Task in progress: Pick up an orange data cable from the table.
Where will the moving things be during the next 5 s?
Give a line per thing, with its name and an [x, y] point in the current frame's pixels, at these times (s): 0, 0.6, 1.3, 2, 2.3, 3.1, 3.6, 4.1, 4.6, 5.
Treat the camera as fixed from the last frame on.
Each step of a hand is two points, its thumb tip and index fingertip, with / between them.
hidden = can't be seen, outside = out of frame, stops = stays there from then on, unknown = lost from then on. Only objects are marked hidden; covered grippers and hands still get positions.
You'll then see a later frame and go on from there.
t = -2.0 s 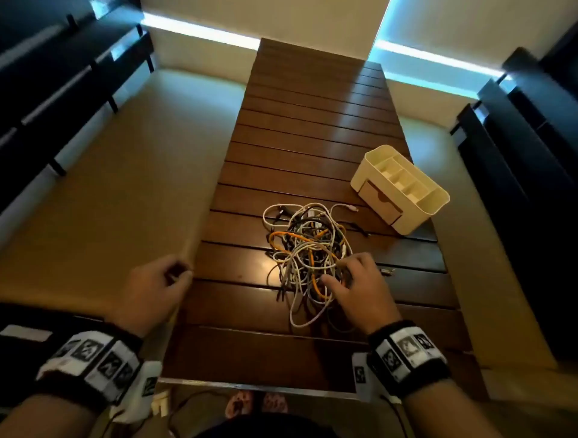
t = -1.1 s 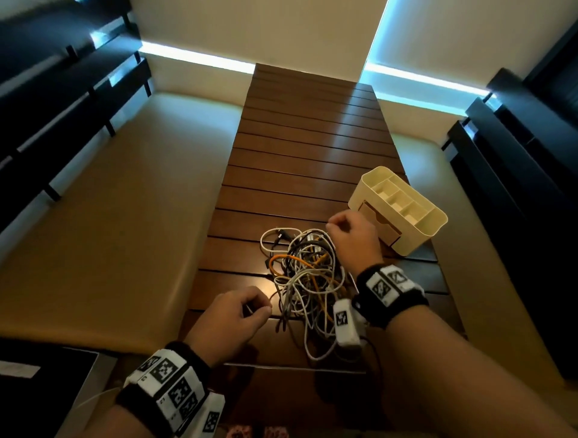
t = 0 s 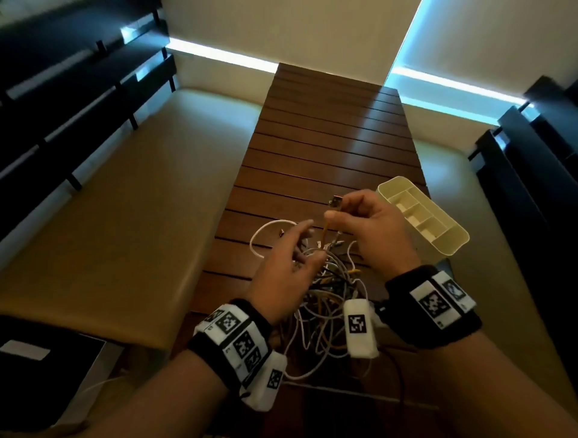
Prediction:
orange data cable: [323, 248] [315, 271] [287, 266] [327, 212] [348, 185] [335, 219] [327, 304] [331, 256] [288, 290] [302, 345]
left hand: [323, 252]/[319, 221] [312, 191]/[334, 213] [262, 168]/[296, 176] [306, 190]/[317, 228] [264, 229]/[262, 257] [305, 174]/[321, 205] [287, 201]/[305, 192] [298, 158]/[320, 183] [272, 207]/[291, 216] [317, 240]/[328, 255]
right hand: [327, 212]/[337, 206] [330, 272]/[331, 279] [298, 287]/[296, 299] [325, 253]/[314, 267] [382, 233]/[358, 248] [339, 276]/[320, 292] [358, 231]/[348, 243] [359, 254]/[342, 271] [396, 209]/[389, 223] [362, 304]/[352, 316]

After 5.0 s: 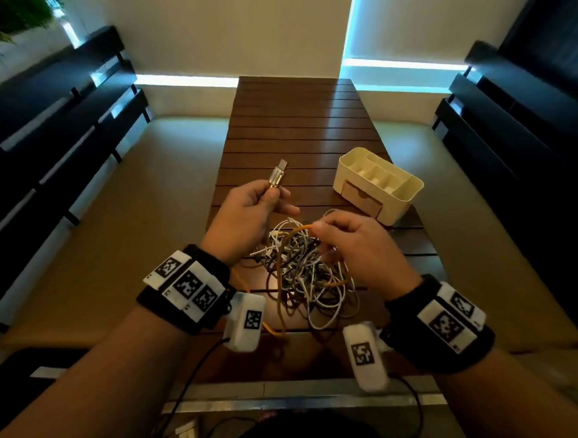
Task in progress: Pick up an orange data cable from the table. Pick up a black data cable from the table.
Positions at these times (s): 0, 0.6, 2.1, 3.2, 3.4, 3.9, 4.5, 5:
orange data cable: [279, 271] [319, 292] [261, 292] [263, 304] [258, 301] [264, 293] [264, 292] [276, 297]
black data cable: hidden hidden hidden hidden hidden hidden [287, 252] [304, 225]
tangled bunch of mostly white cables: [307, 271] [307, 271] [307, 271] [301, 257] [304, 251] [304, 252] [318, 250] [297, 270]
left hand: [273, 187]/[286, 199] [333, 241]/[344, 251] [250, 197]/[266, 206] [261, 231]/[280, 235] [254, 229]/[273, 233] [259, 221]/[273, 223] [254, 226]/[264, 227] [264, 225]/[275, 231]
right hand: [313, 223]/[309, 235] [335, 282]/[339, 294] [267, 318]/[274, 329] [304, 276]/[304, 258] [333, 239]/[328, 236] [304, 246]/[300, 244] [295, 274]/[294, 264] [315, 226]/[312, 221]

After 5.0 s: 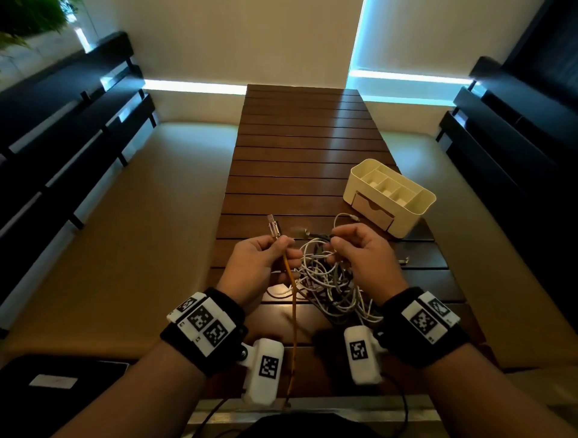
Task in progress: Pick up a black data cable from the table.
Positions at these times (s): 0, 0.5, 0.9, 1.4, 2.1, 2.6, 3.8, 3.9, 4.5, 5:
orange data cable: [294, 312] [290, 311] [294, 308] [292, 310] [283, 324] [240, 325] [238, 318] [241, 310] [265, 325] [252, 330]
black data cable: [323, 238] [314, 244] [306, 248] [298, 257] [302, 287] [288, 234] [296, 223] [299, 213] [300, 257] [296, 244]
left hand: [283, 238]/[294, 244] [288, 234]/[297, 234] [296, 235]/[306, 238] [296, 239]/[306, 243] [322, 254]/[321, 259] [265, 238]/[270, 250] [259, 235]/[261, 250] [258, 220]/[262, 234] [302, 243]/[307, 258] [276, 246]/[284, 260]
right hand: [334, 240]/[332, 234] [317, 251]/[314, 236] [310, 257]/[305, 244] [304, 262]/[303, 256] [318, 249]/[315, 243] [338, 252]/[335, 258] [335, 231]/[332, 238] [330, 237]/[325, 245] [313, 240]/[308, 244] [335, 237]/[331, 246]

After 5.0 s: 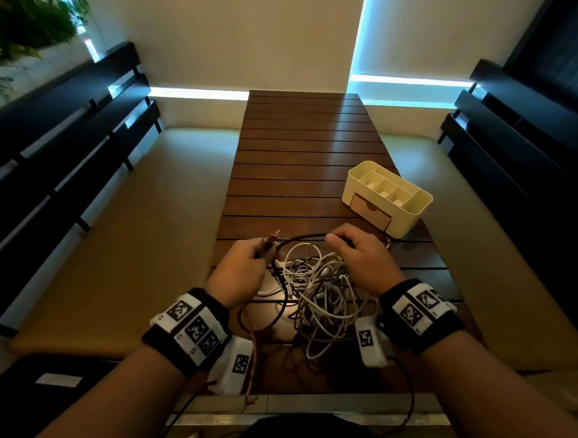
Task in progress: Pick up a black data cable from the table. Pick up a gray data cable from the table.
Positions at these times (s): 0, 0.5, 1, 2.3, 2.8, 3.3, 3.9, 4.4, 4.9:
orange data cable: [248, 325] [263, 305] [240, 310] [252, 306] [252, 310] [268, 305] [276, 306] [259, 316] [257, 309]
black data cable: [291, 242] [299, 255] [291, 236] [283, 264] [296, 267] [291, 318] [284, 293] [256, 328] [254, 318]
left hand: [272, 244]/[280, 258] [293, 213]/[299, 232] [254, 220]/[264, 203] [282, 212]/[289, 225] [285, 218]/[296, 229] [288, 204]/[302, 219] [275, 211]/[292, 211] [250, 222]/[272, 229] [253, 220]/[273, 227]
right hand: [329, 235]/[326, 244] [310, 241]/[309, 253] [334, 217]/[331, 232] [322, 231]/[316, 242] [322, 237]/[318, 241] [317, 288]/[311, 271] [280, 301]/[277, 310] [321, 339]/[317, 292] [332, 313]/[330, 287]

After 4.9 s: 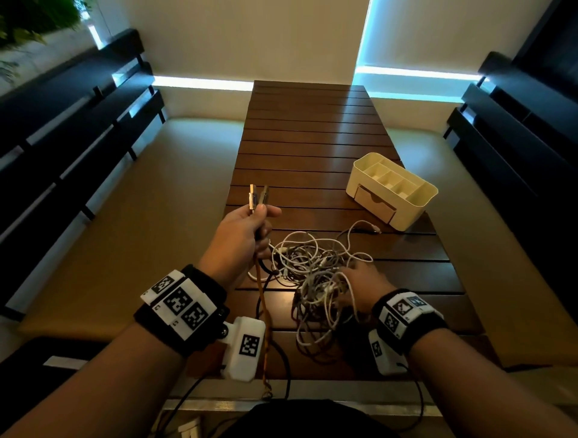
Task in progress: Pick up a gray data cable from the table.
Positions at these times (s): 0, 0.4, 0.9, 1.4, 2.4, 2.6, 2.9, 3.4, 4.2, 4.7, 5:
orange data cable: [262, 294] [262, 289] [261, 293] [272, 293] [269, 295] [262, 303] [255, 306] [257, 307] [264, 307] [285, 303] [284, 299]
black data cable: [259, 303] [260, 298] [259, 304] [263, 300] [263, 303] [260, 312] [256, 318] [256, 317] [258, 316] [273, 310] [273, 308]
gray data cable: hidden hidden hidden hidden hidden hidden hidden [294, 292] [311, 229] [304, 245] [306, 243]
left hand: [259, 206]/[278, 214] [262, 202]/[280, 211] [256, 209]/[273, 216] [271, 209]/[288, 217] [266, 210]/[283, 218] [256, 217]/[272, 224] [244, 220]/[261, 227] [250, 220]/[266, 228] [269, 223]/[282, 227] [304, 223]/[311, 226] [311, 222]/[314, 229]
right hand: [335, 302]/[333, 276] [340, 245]/[331, 247] [338, 271]/[334, 253] [362, 272]/[362, 261] [353, 229]/[355, 219] [328, 238]/[331, 228] [319, 250]/[330, 230] [283, 306]/[290, 295] [313, 229]/[309, 234] [306, 246]/[300, 249] [307, 238]/[300, 237]

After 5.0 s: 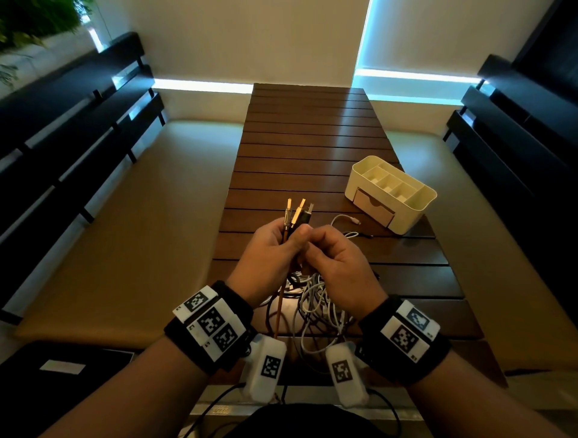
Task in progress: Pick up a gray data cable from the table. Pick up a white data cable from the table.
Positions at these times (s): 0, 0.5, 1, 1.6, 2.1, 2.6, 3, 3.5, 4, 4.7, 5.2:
orange data cable: [280, 305] [275, 291] [270, 298] [252, 302] [258, 306] [254, 296] [258, 297] [259, 308] [261, 302] [253, 305] [239, 317]
black data cable: [269, 314] [285, 304] [297, 311] [285, 309] [293, 313] [277, 308] [283, 309] [288, 313] [298, 314] [284, 312] [265, 314]
gray data cable: [303, 248] [293, 258] [311, 239] [304, 226] [311, 237] [296, 231] [294, 230] [307, 234] [311, 234] [304, 238] [289, 232]
left hand: [307, 228]/[311, 234] [265, 190]/[280, 210] [316, 229]/[312, 235] [278, 218]/[271, 227] [302, 231]/[295, 246] [274, 201]/[281, 209] [280, 203]/[288, 194] [301, 227]/[289, 244] [310, 234]/[297, 244] [303, 233]/[295, 243] [264, 219]/[264, 223]
right hand: [304, 243]/[297, 243] [308, 271]/[310, 285] [318, 230]/[319, 231] [329, 234]/[330, 248] [317, 236]/[318, 243] [315, 247]/[319, 260] [312, 243]/[319, 257] [311, 226]/[310, 236] [316, 226]/[312, 234] [303, 230]/[306, 242] [325, 239]/[330, 253]

